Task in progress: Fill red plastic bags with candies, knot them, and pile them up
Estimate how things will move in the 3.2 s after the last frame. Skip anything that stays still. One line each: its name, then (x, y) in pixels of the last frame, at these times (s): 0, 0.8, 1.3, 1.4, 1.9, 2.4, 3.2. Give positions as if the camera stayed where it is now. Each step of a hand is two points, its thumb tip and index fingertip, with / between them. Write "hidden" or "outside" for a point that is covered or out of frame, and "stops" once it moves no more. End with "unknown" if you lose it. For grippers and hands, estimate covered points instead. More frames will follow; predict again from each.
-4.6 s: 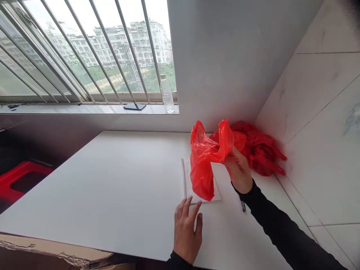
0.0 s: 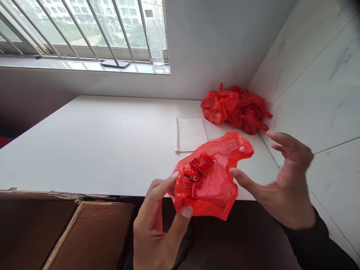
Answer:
red plastic bag of candies: (205, 180) (212, 252) (187, 237) (189, 241) (191, 234) (196, 244) (178, 257)
left hand: (184, 205)/(179, 180) (172, 205)/(183, 214) (211, 238)/(196, 200) (219, 242)/(209, 211) (192, 212)/(196, 226) (179, 224)/(189, 206) (141, 238)/(153, 252)
right hand: (236, 172)/(268, 136) (221, 207)/(220, 218) (201, 224)/(198, 231) (199, 240)/(193, 247) (200, 221)/(195, 224) (189, 211)/(183, 218) (197, 245)/(197, 264)

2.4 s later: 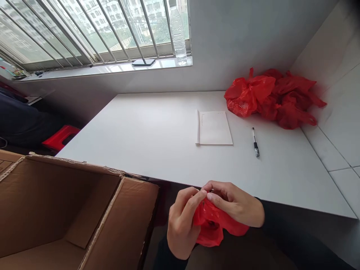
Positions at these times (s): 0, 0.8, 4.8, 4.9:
red plastic bag of candies: (213, 224) (195, 230) hidden hidden
red plastic bag of candies: (244, 97) (244, 97) (243, 90) (243, 90)
left hand: (197, 204)/(208, 190) (165, 209)/(175, 221) unknown
right hand: (207, 195)/(201, 200) (214, 225)/(213, 240) (238, 103)/(242, 99) (236, 104)/(241, 99)

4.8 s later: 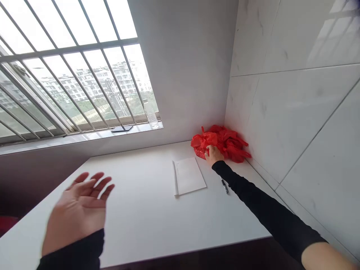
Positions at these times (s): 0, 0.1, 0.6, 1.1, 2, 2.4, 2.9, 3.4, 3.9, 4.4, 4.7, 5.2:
red plastic bag of candies: (204, 146) (204, 145) (195, 177) (202, 210) (213, 222) (206, 211) (202, 204) (198, 231) (191, 236) (191, 234) (193, 235) (195, 237)
right hand: (205, 153)/(207, 150) (204, 154)/(207, 150) (207, 162)/(206, 161) (221, 201)/(218, 196) (216, 206)/(214, 203) (223, 196)/(231, 198) (230, 188)/(233, 176) (223, 226)/(212, 226) (199, 226)/(195, 216) (193, 217)/(194, 219) (192, 239)/(187, 234) (196, 246)/(188, 235)

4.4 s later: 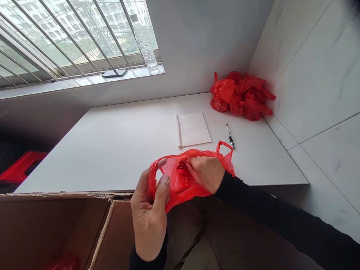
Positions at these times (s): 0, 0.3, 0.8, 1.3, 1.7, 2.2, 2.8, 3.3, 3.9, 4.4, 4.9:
red plastic bag of candies: (187, 178) (189, 179) (191, 182) (196, 179) (194, 175) (197, 175) (194, 176) (194, 172) (190, 166) (197, 182) (211, 189)
right hand: (189, 165)/(191, 166) (187, 181)/(183, 177) (190, 185)/(184, 177) (199, 174)/(193, 169) (192, 164)/(187, 152) (212, 167)/(210, 164) (200, 166)/(193, 163) (202, 159)/(192, 153) (244, 146)/(247, 151) (244, 152)/(238, 150) (210, 153)/(199, 144)

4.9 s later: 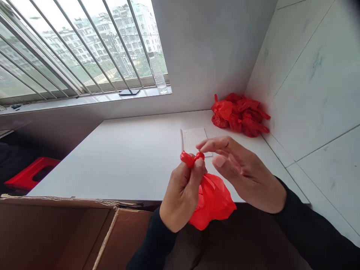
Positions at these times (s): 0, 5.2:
right hand: (207, 166)/(198, 158) (185, 185)/(178, 183)

